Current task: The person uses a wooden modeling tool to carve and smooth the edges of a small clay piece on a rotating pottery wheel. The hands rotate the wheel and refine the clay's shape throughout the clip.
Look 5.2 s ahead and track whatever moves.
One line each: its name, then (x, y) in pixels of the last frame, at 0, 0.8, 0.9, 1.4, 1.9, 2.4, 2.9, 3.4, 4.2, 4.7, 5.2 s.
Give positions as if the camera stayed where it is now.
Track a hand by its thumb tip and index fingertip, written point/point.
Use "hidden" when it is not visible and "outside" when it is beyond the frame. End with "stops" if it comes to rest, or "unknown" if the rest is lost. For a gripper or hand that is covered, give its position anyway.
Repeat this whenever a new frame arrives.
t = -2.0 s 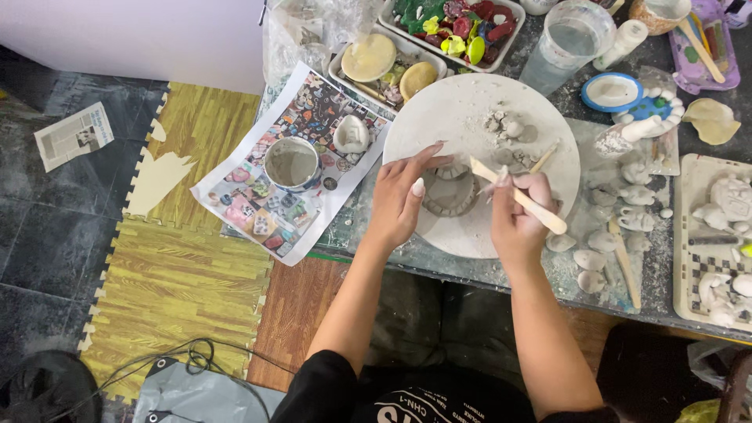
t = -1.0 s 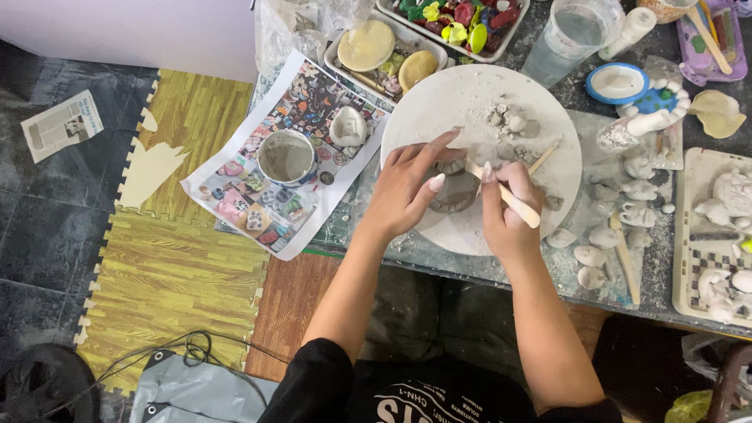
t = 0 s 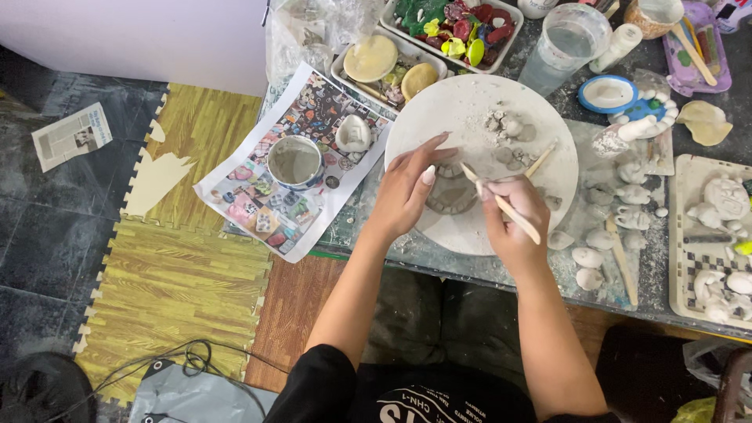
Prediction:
flat wooden modeling tool: (501, 202) (509, 198) (530, 199) (492, 218) (495, 216) (478, 215) (511, 216) (499, 209) (596, 208) (608, 240) (618, 236)
left hand: (434, 171)/(445, 134) (427, 164)/(447, 137) (425, 162)/(445, 136) (446, 186)/(446, 151) (447, 188)/(441, 151) (446, 188)/(442, 152) (442, 187)/(444, 153) (443, 184)/(444, 152) (406, 138)/(430, 128) (421, 147)/(436, 138) (455, 225)/(409, 152)
right hand: (487, 191)/(492, 190) (485, 181)/(487, 186) (511, 185)/(516, 188) (481, 206)/(487, 206) (484, 202)/(492, 203) (473, 205)/(475, 203) (499, 207)/(505, 207) (486, 202)/(490, 200) (595, 196)/(587, 197) (623, 226)/(610, 223) (620, 230)/(594, 228)

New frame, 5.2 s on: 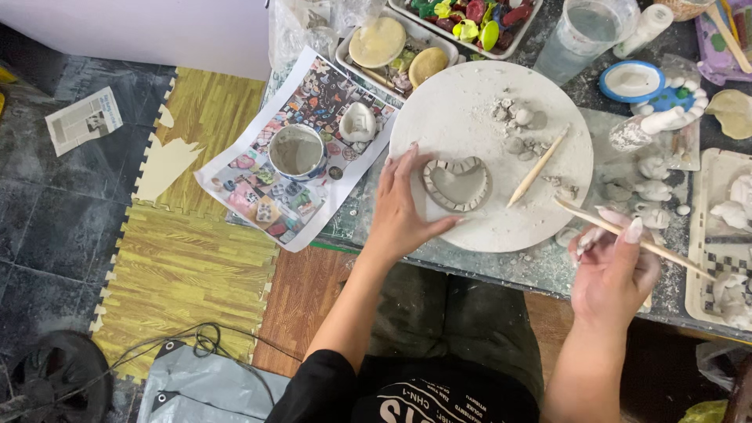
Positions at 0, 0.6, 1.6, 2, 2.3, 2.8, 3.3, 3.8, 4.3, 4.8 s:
flat wooden modeling tool: (632, 237) (602, 235) (618, 229) (575, 214) (560, 203) (578, 229) (607, 221) (562, 227) (560, 216) (578, 209)
heart-shaped clay piece: (456, 183) (456, 183) (498, 195) (503, 195) (502, 194) (503, 195) (513, 192) stops
left hand: (459, 221)/(413, 145) (448, 216)/(418, 145) (475, 185)/(484, 158) (518, 145)/(529, 161) (518, 145)/(533, 152) (522, 151)/(538, 156) (522, 132)/(538, 141) (533, 131)/(545, 147) stops
right hand: (635, 232)/(606, 228) (599, 229)/(599, 233) (607, 219)/(620, 225) (556, 205)/(571, 203) (541, 194)/(554, 193) (557, 210)/(572, 216) (594, 204)/(598, 209) (548, 211)/(567, 230) (545, 198)/(566, 221) (560, 193)/(573, 209)

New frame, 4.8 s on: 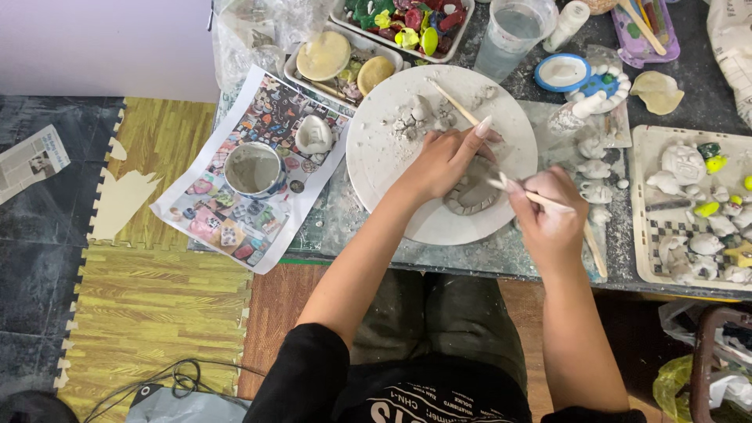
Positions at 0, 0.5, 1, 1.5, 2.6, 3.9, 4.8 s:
flat wooden modeling tool: (530, 196) (559, 195) (522, 204) (468, 212) (453, 195) (446, 204) (439, 209)
heart-shaped clay piece: (471, 187) (473, 189) (429, 188) (420, 187) stops
left hand: (481, 128)/(497, 144) (482, 132)/(498, 150) (402, 157)/(412, 138) (377, 168)/(384, 145) (372, 197)/(377, 167) stops
right hand: (512, 183)/(525, 197) (542, 183)/(545, 190) (508, 196)/(512, 201) (455, 199)/(468, 211) (441, 193)/(449, 198) (435, 194)/(448, 206) (427, 203)/(439, 209)

